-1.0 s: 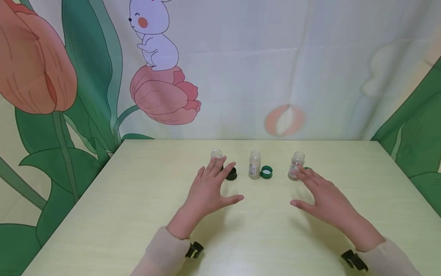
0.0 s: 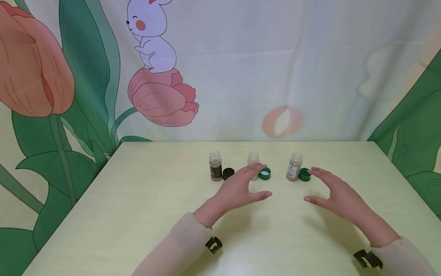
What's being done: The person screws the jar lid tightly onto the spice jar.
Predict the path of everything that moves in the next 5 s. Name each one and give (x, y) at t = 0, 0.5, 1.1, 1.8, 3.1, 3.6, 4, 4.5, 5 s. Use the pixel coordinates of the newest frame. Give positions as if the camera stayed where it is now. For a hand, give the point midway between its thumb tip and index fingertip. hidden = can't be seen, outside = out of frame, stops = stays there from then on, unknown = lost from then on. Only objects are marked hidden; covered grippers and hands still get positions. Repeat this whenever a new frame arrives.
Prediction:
left hand: (258, 175) (265, 169) (277, 163) (282, 159) (283, 160) stops
right hand: (291, 179) (297, 174) (299, 171) (298, 169) (294, 167) (292, 168) stops

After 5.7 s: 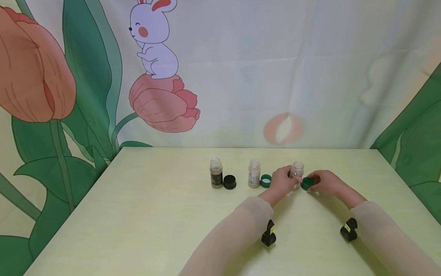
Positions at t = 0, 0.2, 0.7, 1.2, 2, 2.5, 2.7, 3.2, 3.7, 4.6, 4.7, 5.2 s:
clear spice jar: (296, 175) (296, 176) (292, 182) (288, 190) (277, 204) (265, 207) (260, 208) (251, 207) stops
green jar lid: (307, 183) (308, 184) (308, 186) (305, 189) (296, 196) (286, 203) (283, 205) (276, 210) (272, 210) (266, 203) stops
left hand: (285, 170) (285, 171) (282, 176) (279, 184) (269, 195) (258, 198) (254, 199) (245, 200) (243, 200) stops
right hand: (294, 180) (294, 180) (294, 182) (291, 184) (283, 191) (274, 198) (271, 200) (265, 206) (260, 205) (254, 199) stops

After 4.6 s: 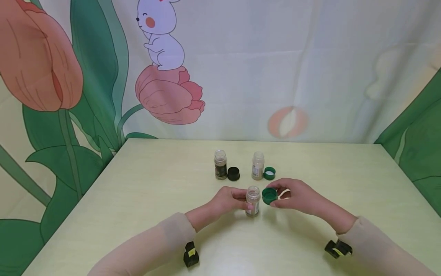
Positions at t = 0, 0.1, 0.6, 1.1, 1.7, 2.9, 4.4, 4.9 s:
green jar lid: (269, 195) (269, 195) (268, 195) (268, 193) (268, 193) (258, 188) (254, 190) (254, 190)
right hand: (258, 191) (258, 191) (257, 190) (256, 189) (255, 188) (246, 186) (245, 191) (243, 189)

